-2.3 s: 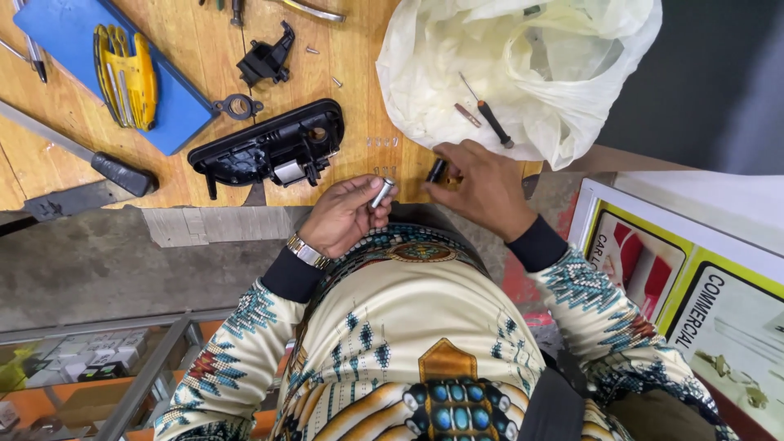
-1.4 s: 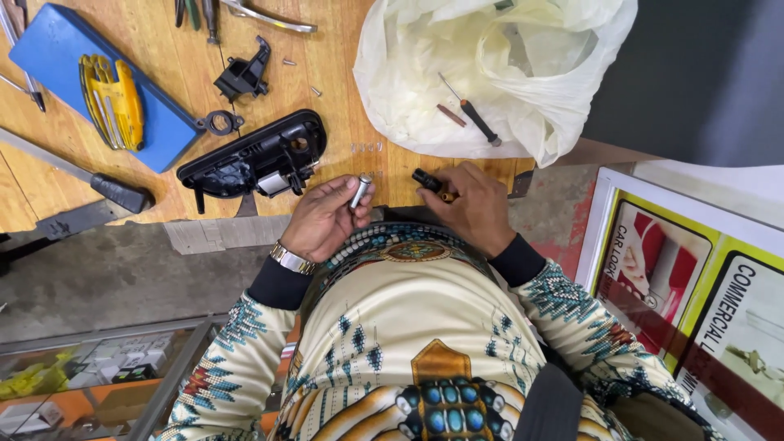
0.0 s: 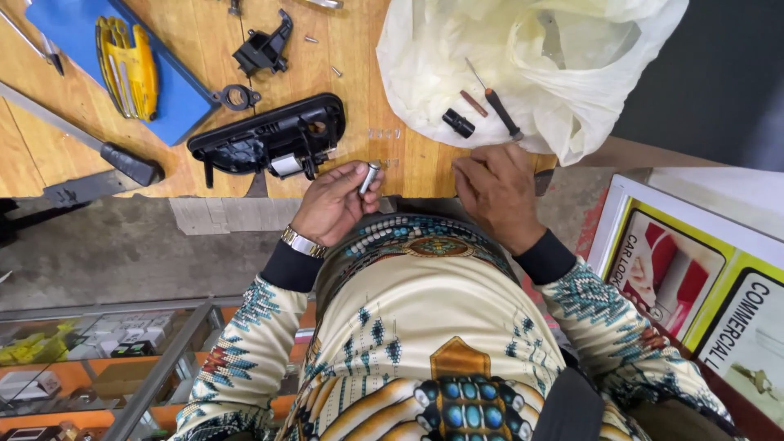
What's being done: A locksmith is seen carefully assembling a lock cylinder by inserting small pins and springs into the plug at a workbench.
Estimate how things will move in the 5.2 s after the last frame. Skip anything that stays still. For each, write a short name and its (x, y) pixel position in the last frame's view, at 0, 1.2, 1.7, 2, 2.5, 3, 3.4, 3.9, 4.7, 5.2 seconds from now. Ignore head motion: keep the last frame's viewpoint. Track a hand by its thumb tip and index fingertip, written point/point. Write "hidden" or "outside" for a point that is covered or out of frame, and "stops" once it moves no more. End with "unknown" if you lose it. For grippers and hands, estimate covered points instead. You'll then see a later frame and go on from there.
silver lock cylinder plug: (369, 178) (395, 164) (409, 139) (398, 135) (398, 148) (374, 155) (372, 191) (372, 184) (372, 182) (381, 179)
left hand: (364, 165)/(374, 174) (391, 149)/(410, 156) (404, 123)/(427, 129) (392, 120)/(416, 126) (393, 135)/(419, 139) (365, 140)/(388, 144) (370, 178)/(383, 187) (370, 171)/(381, 182) (371, 170)/(380, 178) (381, 167)/(390, 175)
right hand: (458, 166)/(459, 162) (430, 156)/(428, 157) (441, 126)/(435, 132) (443, 121)/(439, 127) (442, 147)/(440, 148) (442, 150)/(444, 147) (411, 157)/(417, 160) (435, 156)/(428, 150) (423, 152)/(418, 144) (446, 157)/(445, 143)

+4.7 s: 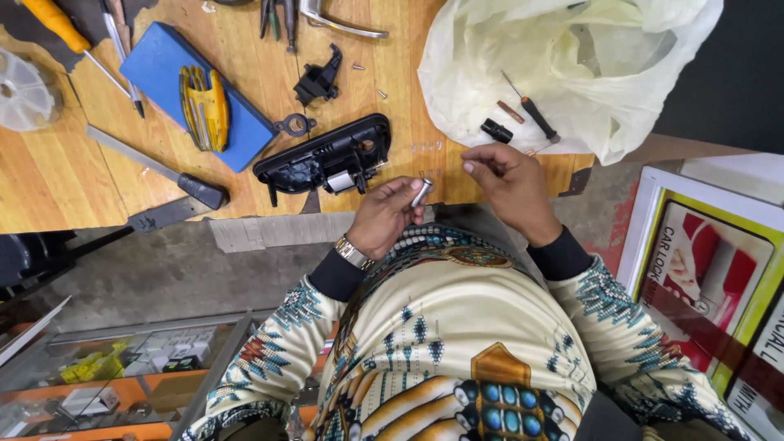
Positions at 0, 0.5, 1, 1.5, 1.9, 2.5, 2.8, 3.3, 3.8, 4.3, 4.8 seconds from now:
silver lock cylinder plug: (420, 192) (430, 189) (454, 191) (452, 185) (451, 181) (448, 181) (442, 176) (437, 180) (439, 179) (431, 175) (424, 174)
left hand: (419, 182)/(427, 188) (430, 178)/(437, 184) (453, 182)/(457, 186) (448, 173)/(456, 178) (447, 176)/(454, 175) (453, 169)/(458, 178) (439, 160)/(457, 175) (435, 165)/(452, 182) (437, 164)/(453, 178) (431, 164)/(448, 171) (421, 166)/(435, 171)
right hand: (468, 161)/(464, 154) (492, 165)/(490, 152) (461, 195)/(459, 173) (459, 187)/(460, 167) (458, 182)/(456, 163) (461, 183)/(454, 160) (462, 164)/(453, 147) (450, 166)/(448, 159) (450, 165)/(447, 162) (512, 129)/(503, 120) (538, 128)/(534, 119)

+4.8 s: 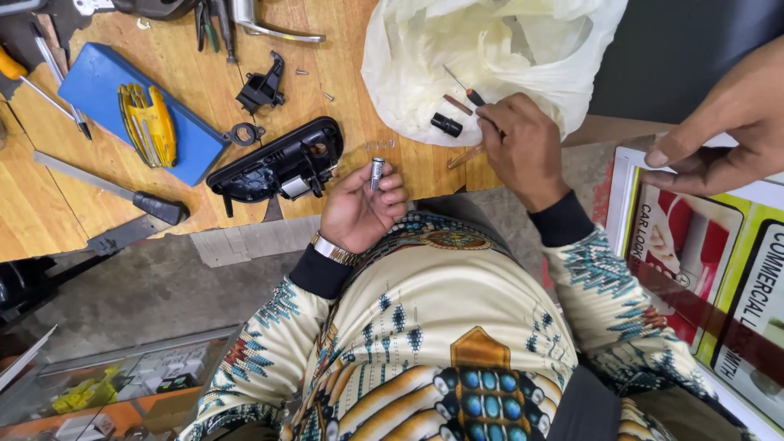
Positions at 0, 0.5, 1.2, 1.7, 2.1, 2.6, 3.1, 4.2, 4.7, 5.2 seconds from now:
silver lock cylinder plug: (376, 173) (376, 174) (380, 173) (383, 172) (386, 172) (388, 171) stops
thin brass pick tool: (466, 157) (453, 165) (397, 200) (384, 195) (404, 187) (406, 184) (407, 185) (413, 182) (414, 175) (414, 174)
left hand: (373, 165)/(387, 169) (373, 167)/(387, 170) (380, 163)/(394, 169) (381, 162)/(394, 168) (386, 162)/(401, 168) (387, 161)/(402, 165) stops
right hand: (483, 119)/(478, 110) (474, 155)/(468, 151) (426, 184)/(415, 178) (420, 186)/(412, 171) (419, 189)/(415, 175) (420, 187)/(417, 180) stops

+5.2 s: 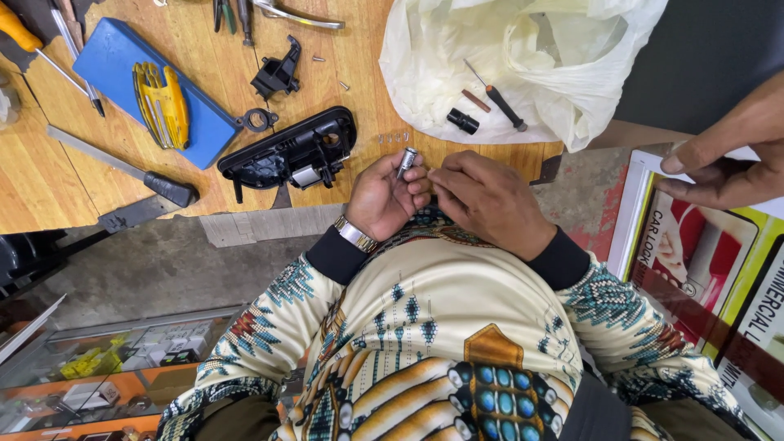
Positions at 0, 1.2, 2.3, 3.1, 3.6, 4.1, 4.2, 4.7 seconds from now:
thin brass pick tool: (440, 184) (440, 185) hidden (463, 179) (450, 183) (449, 182) (448, 182) (454, 175)
right hand: (437, 182)/(435, 180) (440, 183)/(442, 184) (440, 179)/(444, 184) (451, 174)/(443, 171) (442, 179)/(437, 175) stops

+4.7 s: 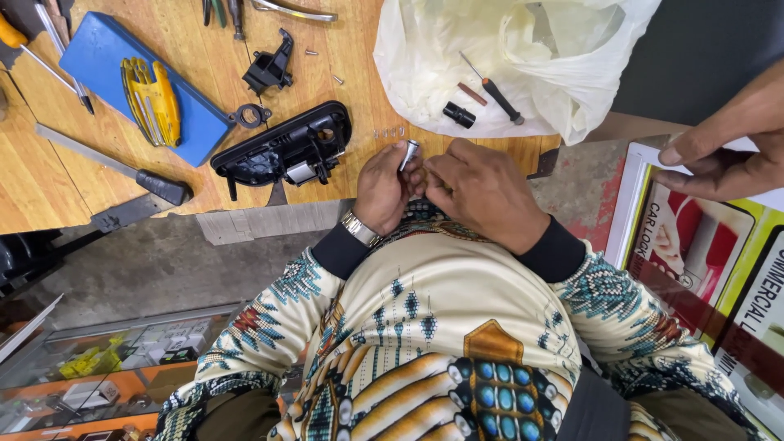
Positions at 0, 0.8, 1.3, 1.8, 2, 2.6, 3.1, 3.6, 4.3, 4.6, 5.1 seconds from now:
right hand: (436, 171)/(434, 173) (447, 158)/(443, 149) (447, 164)/(444, 154) (440, 168)/(436, 158) (440, 168)/(435, 160) (441, 172)/(435, 163) (435, 172)/(426, 161) (435, 170)/(424, 156) (433, 171)/(430, 161) stops

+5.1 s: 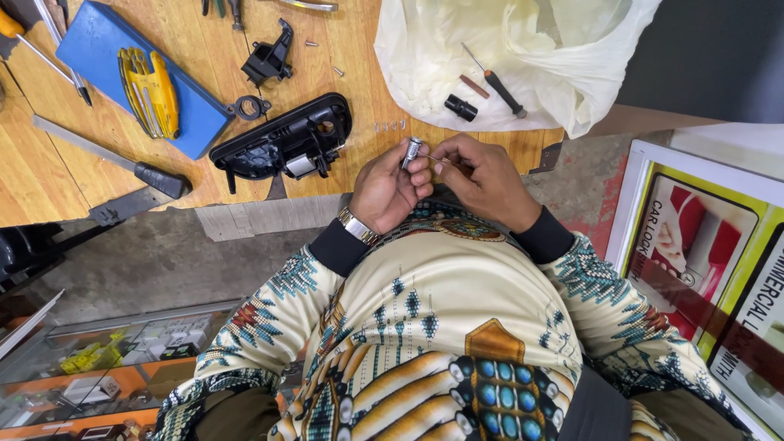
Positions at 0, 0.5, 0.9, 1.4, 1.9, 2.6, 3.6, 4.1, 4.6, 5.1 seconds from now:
thin brass pick tool: (441, 162) (442, 162) (442, 161) (442, 159) (434, 157) (427, 154) (426, 150) (434, 157) (434, 163) (436, 164)
left hand: (407, 138)/(428, 149) (408, 137)/(429, 148) (407, 137)/(428, 146) (404, 134)/(421, 142) (401, 138)/(413, 146) (400, 135)/(411, 138) (400, 131)/(415, 143) (408, 132)/(428, 143) stops
right hand: (441, 165)/(435, 157) (439, 165)/(434, 157) (440, 165)/(434, 157) (438, 161)/(428, 148) (439, 161)/(424, 144) (431, 162)/(414, 143) (433, 158)/(421, 136) (439, 166)/(426, 157) (439, 170)/(428, 164) (441, 168)/(431, 162)

